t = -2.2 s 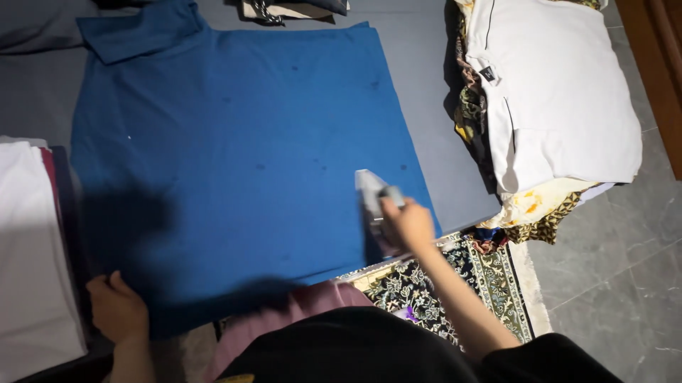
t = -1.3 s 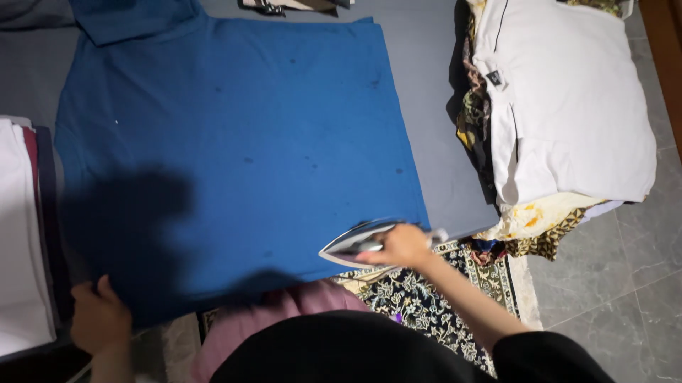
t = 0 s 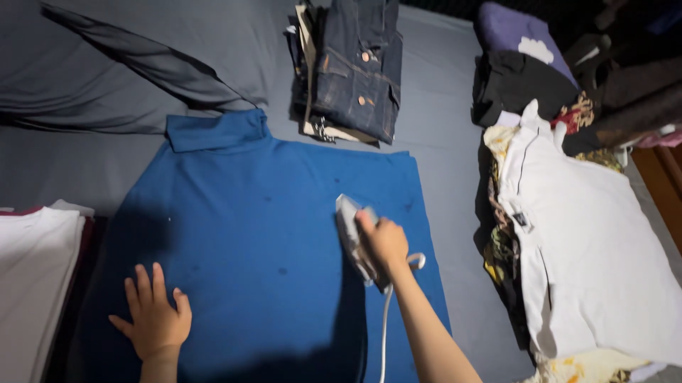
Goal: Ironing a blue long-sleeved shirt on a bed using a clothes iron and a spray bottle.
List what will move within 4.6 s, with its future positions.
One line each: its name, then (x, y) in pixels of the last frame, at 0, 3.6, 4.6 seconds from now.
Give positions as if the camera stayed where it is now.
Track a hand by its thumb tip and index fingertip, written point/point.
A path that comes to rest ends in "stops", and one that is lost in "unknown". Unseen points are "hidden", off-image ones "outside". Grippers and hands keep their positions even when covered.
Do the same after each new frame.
gray clothes iron: (360, 239) (447, 306) (312, 291)
left hand: (178, 292)/(155, 265) (194, 318)/(173, 299) (201, 299)/(179, 273)
right hand: (358, 217)/(375, 234) (452, 288)/(465, 308) (309, 266)/(327, 281)

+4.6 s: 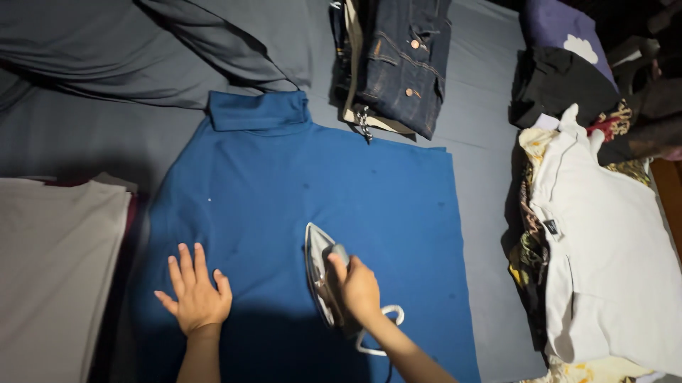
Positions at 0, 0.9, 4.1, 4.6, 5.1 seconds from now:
gray clothes iron: (330, 277) (323, 221) (534, 263) (532, 279) (529, 291)
right hand: (330, 251)/(345, 267) (326, 182)/(339, 202) (519, 273)/(533, 272) (516, 286)/(523, 286) (494, 305)/(486, 302)

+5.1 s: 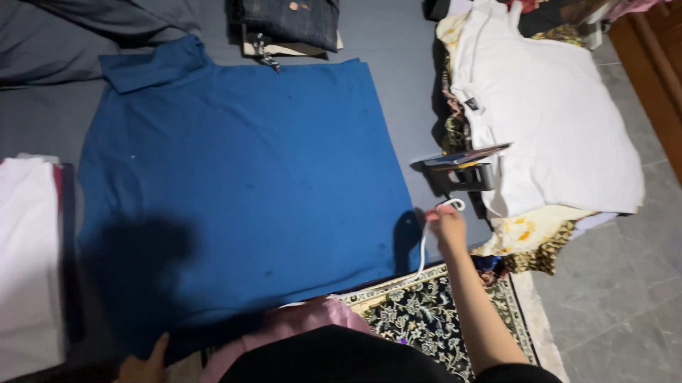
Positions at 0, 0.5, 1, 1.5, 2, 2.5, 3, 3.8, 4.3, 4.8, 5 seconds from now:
blue shirt: (245, 186) (248, 198) (245, 225) (246, 173) (252, 191) (243, 195) (239, 205) (265, 209) (245, 211) stops
gray clothes iron: (465, 170) (465, 170) (465, 170) (465, 170) (465, 170) (465, 170) (465, 170) (465, 170) (455, 195) (266, 284) (212, 262)
left hand: (165, 365)/(160, 358) (122, 381)/(133, 370) outside/(78, 365) (67, 277)/(62, 268) (105, 309)/(101, 312) (67, 311)/(76, 314) (73, 327)/(66, 340) (67, 336)/(55, 354) (72, 343)/(63, 344) (82, 343)/(76, 345) (85, 342)/(80, 344)
right hand: (444, 207)/(440, 207) (393, 260)/(410, 265) (435, 272)/(431, 280) (403, 221)/(396, 224) (409, 201)/(412, 205) (393, 229)/(402, 235) (395, 246)/(406, 258) (420, 254)/(431, 260) (466, 207)/(478, 202) (287, 283)/(299, 264) (226, 263)/(240, 247)

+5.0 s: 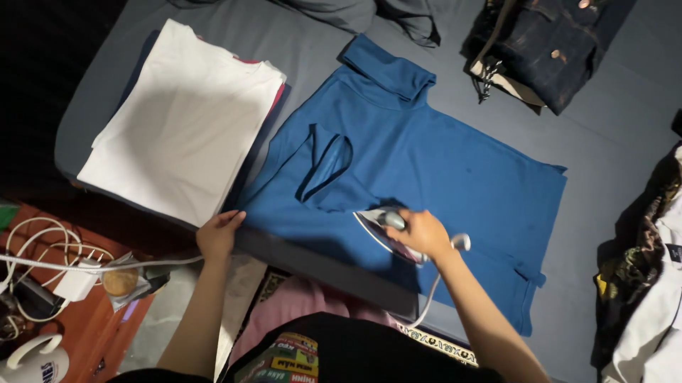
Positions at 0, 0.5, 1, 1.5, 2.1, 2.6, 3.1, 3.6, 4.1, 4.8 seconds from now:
blue shirt: (405, 191) (405, 191) (405, 191) (405, 191) (405, 191) (393, 197) (393, 195) (400, 209) (402, 208) (396, 206)
gray clothes iron: (392, 231) (293, 208) (271, 221) (411, 244) (555, 322) (494, 321) (489, 305) (509, 326) stops
left hand: (243, 216)/(237, 214) (250, 216)/(244, 214) (222, 215)/(218, 215) (306, 228)/(291, 208) (301, 234)/(289, 207) (328, 184)/(303, 164) (364, 185)/(379, 186) (332, 219)/(329, 211) (266, 211)/(252, 192) (262, 241)/(285, 218)
right hand: (385, 233)/(398, 226) (299, 214)/(316, 210) (274, 232)/(293, 225) (387, 247)/(401, 241) (539, 290)/(548, 300) (477, 297)/(485, 295) (477, 287)/(486, 287) (470, 246)/(470, 254) (398, 164)/(399, 173) (420, 239)/(433, 233)

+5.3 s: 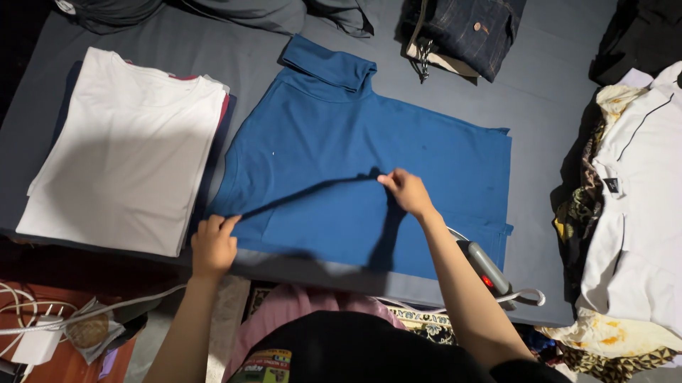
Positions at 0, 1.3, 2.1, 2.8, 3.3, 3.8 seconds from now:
blue shirt: (362, 186) (363, 182) (363, 182) (363, 182) (363, 182) (382, 186)
gray clothes iron: (480, 271) (388, 226) (401, 207) (386, 140) (538, 180) (568, 187)
left hand: (233, 237)/(239, 215) (277, 221)/(270, 196) (248, 206)/(237, 193) (243, 100)/(223, 103) (241, 96)/(225, 105) (276, 86)/(265, 75)
right hand: (376, 181)/(386, 184) (392, 231)/(409, 232) (405, 196)/(419, 208) (380, 142)/(398, 142) (536, 157)/(546, 174) (490, 136)/(494, 113)

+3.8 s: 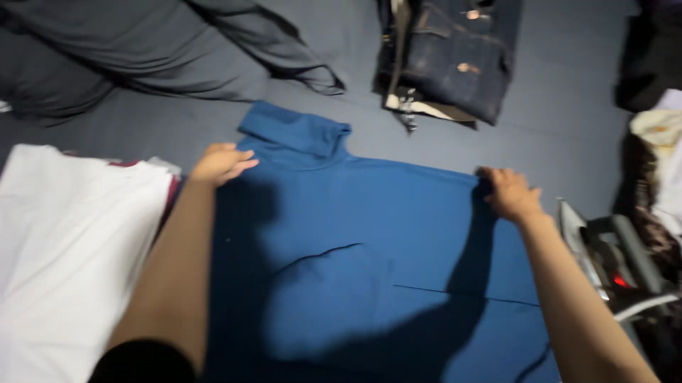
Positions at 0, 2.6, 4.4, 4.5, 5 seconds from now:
blue shirt: (368, 261) (355, 304) (279, 274) (267, 284) (260, 305)
gray clothes iron: (607, 261) (607, 261) (410, 257) (396, 257) (225, 256)
left hand: (241, 163)/(232, 151) (221, 269)/(183, 270) (223, 199)/(222, 192) (215, 264)/(220, 257) (171, 192)/(165, 186)
right hand: (487, 196)/(487, 168) (534, 330)/(528, 297) (415, 256)/(430, 240) (402, 256)/(418, 242) (214, 258)/(250, 245)

